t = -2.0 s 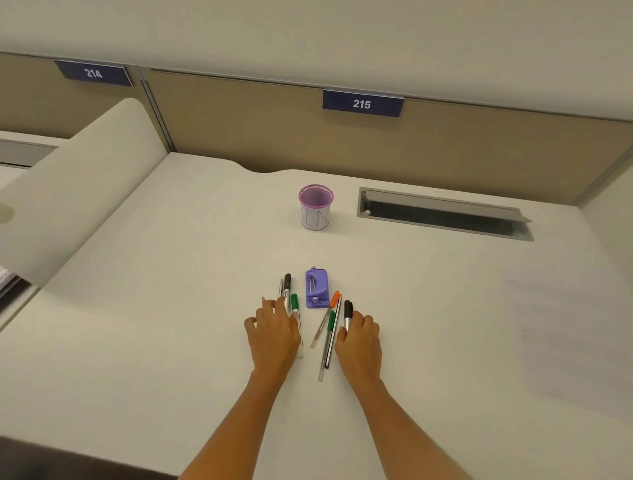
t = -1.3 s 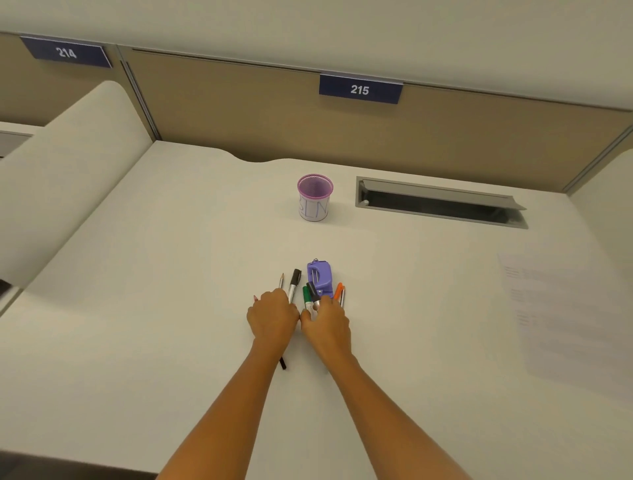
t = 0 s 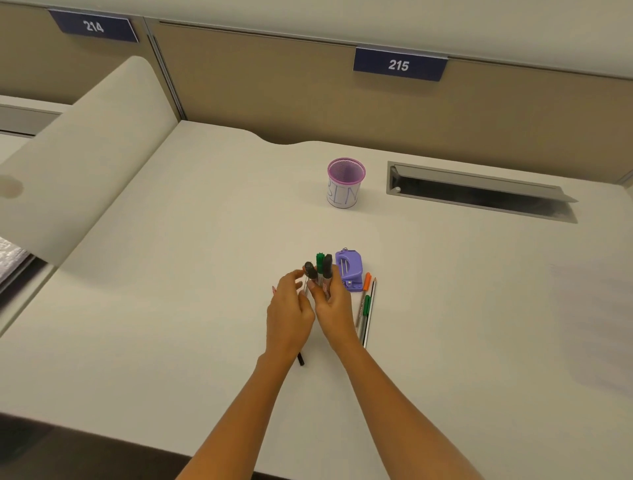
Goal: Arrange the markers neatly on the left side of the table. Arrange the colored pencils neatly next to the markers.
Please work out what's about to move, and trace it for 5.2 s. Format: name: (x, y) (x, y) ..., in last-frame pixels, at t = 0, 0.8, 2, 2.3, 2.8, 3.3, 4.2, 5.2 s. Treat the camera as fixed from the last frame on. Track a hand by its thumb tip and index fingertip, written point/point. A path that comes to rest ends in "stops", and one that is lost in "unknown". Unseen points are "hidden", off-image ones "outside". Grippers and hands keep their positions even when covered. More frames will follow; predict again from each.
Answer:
bunch of whiteboard markers: (319, 275) (315, 272) (211, 275) (207, 266) stops
left hand: (302, 290)/(303, 271) (311, 271)/(312, 267) (210, 264)/(208, 268) (206, 255)/(199, 258) (201, 255)/(194, 255) (198, 254)/(193, 253) (258, 249)/(254, 251) (358, 315)/(352, 318)
right hand: (311, 283)/(313, 263) (306, 280)/(310, 273) (206, 267)/(203, 274) (205, 266)/(207, 266) (201, 265)/(215, 262) (202, 259)/(214, 263) (296, 271)/(299, 269) (373, 319)/(378, 329)

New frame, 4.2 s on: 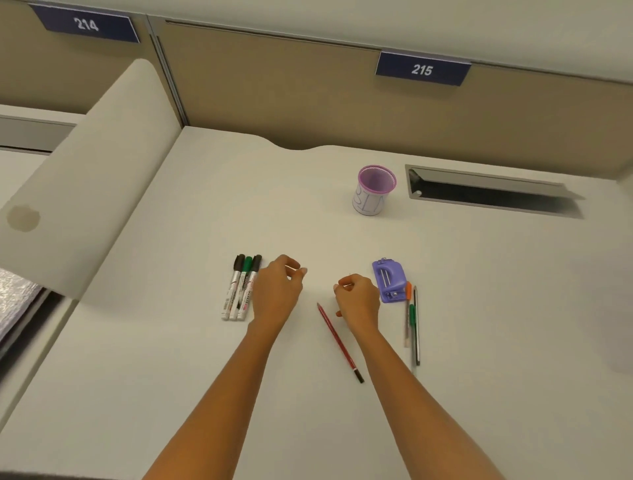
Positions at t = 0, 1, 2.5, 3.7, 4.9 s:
orange and green capped pens: (410, 321) (421, 327) (437, 306) (269, 287) (258, 289)
left hand: (309, 268)/(303, 269) (411, 327)/(404, 329) (418, 313)/(421, 296) (258, 289)/(261, 285) (222, 279)/(225, 281)
right hand: (344, 287)/(345, 283) (424, 328)/(429, 338) (432, 310)/(433, 299) (268, 285)/(271, 286) (270, 282)/(269, 284)

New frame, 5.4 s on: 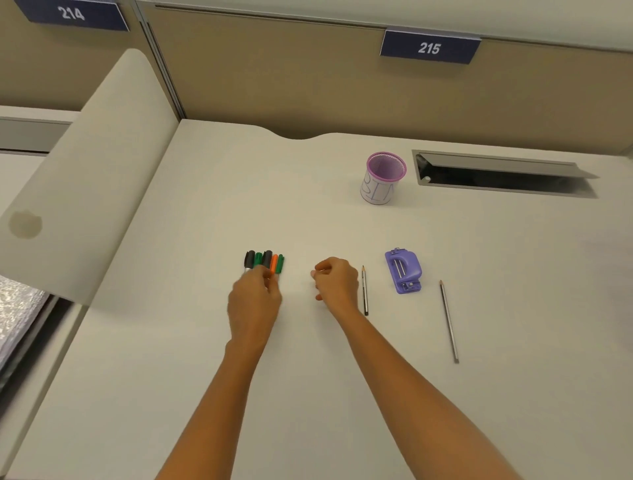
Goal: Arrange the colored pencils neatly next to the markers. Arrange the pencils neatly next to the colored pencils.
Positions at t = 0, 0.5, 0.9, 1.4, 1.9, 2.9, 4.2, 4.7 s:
red pencil: (354, 330) (358, 334) (355, 330) (367, 319) (343, 295) (345, 298) (322, 286) (298, 291)
long grey pencil: (449, 322) (448, 313) (444, 320) (377, 326) (353, 299) (351, 299) (326, 286) (303, 291)
short striped pencil: (365, 290) (365, 290) (365, 290) (365, 290) (365, 291) (358, 308) (332, 300) (308, 298)
left hand: (279, 276)/(274, 279) (366, 323)/(347, 323) (363, 321)/(357, 325) (377, 313)/(371, 310) (354, 291)/(344, 285) (353, 299)/(353, 289) (325, 291)/(316, 286) (289, 302)/(296, 301)
right hand: (322, 273)/(322, 269) (440, 309)/(453, 310) (447, 313)/(447, 316) (376, 315)/(376, 314) (368, 285)/(373, 292) (362, 311)/(357, 304) (326, 296)/(325, 292) (297, 300)/(306, 305)

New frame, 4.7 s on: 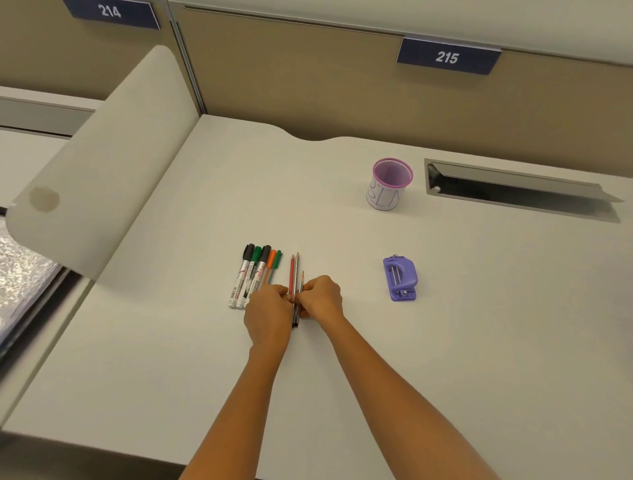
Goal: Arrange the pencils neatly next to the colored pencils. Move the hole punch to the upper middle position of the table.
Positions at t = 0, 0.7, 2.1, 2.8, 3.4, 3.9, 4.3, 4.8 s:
red pencil: (292, 288) (281, 280) (272, 284) (267, 283) stops
long grey pencil: (297, 288) (286, 280) (280, 282) (270, 275) stops
short striped pencil: (301, 295) (286, 288) (282, 286) (275, 286) stops
purple hole punch: (401, 277) (401, 277) (401, 277) (401, 277) (407, 284) (466, 282) (501, 253) (506, 221)
left hand: (280, 297)/(288, 296) (273, 297)/(279, 287) (273, 309)/(270, 296) (353, 311)/(340, 296) (411, 307)/(394, 291) (453, 290)/(458, 277) (489, 250)/(470, 243) (491, 212)/(478, 208)
right hand: (289, 296)/(297, 301) (281, 290)/(280, 293) (285, 284)/(284, 288) (365, 256)/(362, 251) (402, 266)/(403, 262) (474, 267)/(475, 265) (512, 239)/(519, 250) (514, 210)/(528, 224)

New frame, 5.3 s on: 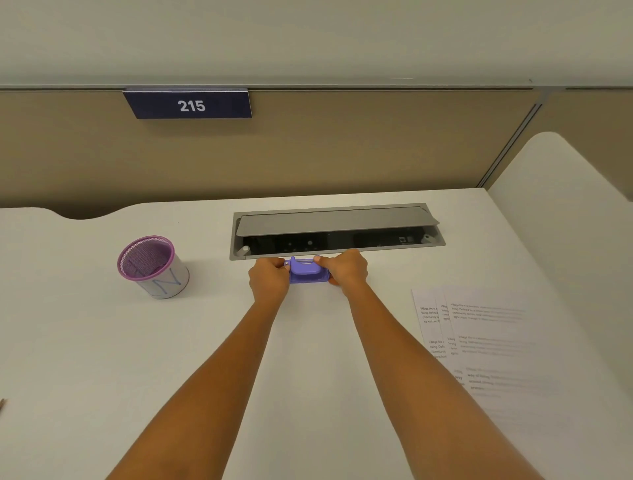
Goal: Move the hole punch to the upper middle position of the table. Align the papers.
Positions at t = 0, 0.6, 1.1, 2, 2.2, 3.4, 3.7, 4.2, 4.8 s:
stack of printed papers: (490, 358) (483, 374) (465, 374) (451, 343) (465, 297) (425, 297) (438, 325) (430, 349) (447, 285)
left hand: (285, 266)/(278, 263) (365, 332)/(357, 318) (439, 367)/(431, 367) (419, 331)/(423, 330) (418, 309)/(430, 300) (366, 327)/(365, 310) (361, 315)/(366, 301) (358, 344)/(367, 332) (385, 358)/(390, 347)
right hand: (318, 256)/(335, 263) (490, 305)/(517, 315) (489, 341)/(520, 349) (505, 349)/(497, 328) (520, 334)/(514, 307) (500, 376)/(487, 350) (532, 392)/(513, 364) (507, 396)/(501, 371) (482, 353)/(478, 328)

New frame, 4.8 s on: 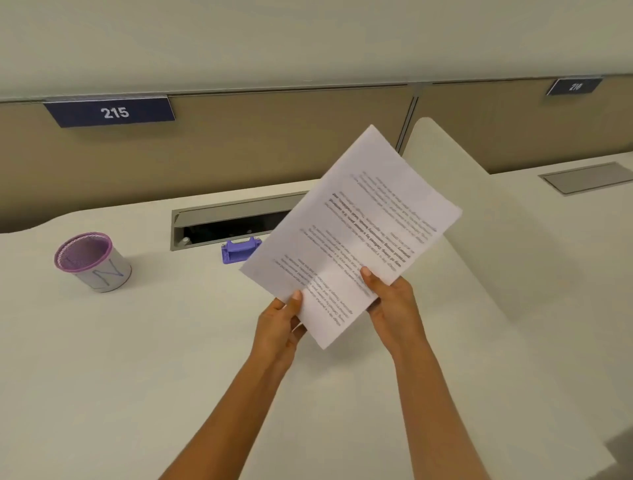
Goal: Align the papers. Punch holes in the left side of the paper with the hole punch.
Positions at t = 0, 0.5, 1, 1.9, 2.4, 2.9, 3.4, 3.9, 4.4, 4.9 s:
purple hole punch: (241, 250) (241, 250) (241, 250) (241, 250) (241, 250) (241, 250) (241, 250) (241, 250) (245, 242) (257, 262)
stack of printed papers: (351, 238) (352, 236) (343, 270) (323, 226) (345, 259) (337, 279) (343, 243) (358, 261) (369, 264) (370, 277)
left hand: (301, 295)/(305, 287) (298, 253)/(301, 239) (294, 279)/(300, 266) (301, 272)/(300, 261) (260, 251)/(264, 239) (268, 270)/(272, 261) (287, 279)/(287, 274) (258, 259)/(259, 263) (241, 233)/(237, 246) (254, 256)/(242, 264)
right hand: (363, 271)/(360, 255) (369, 268)/(362, 259) (361, 292)/(358, 278) (374, 272)/(375, 253) (411, 277)/(405, 263) (404, 287)/(399, 271) (356, 272)/(353, 260) (366, 284)/(365, 272) (376, 288)/(374, 277) (382, 297)/(380, 287)

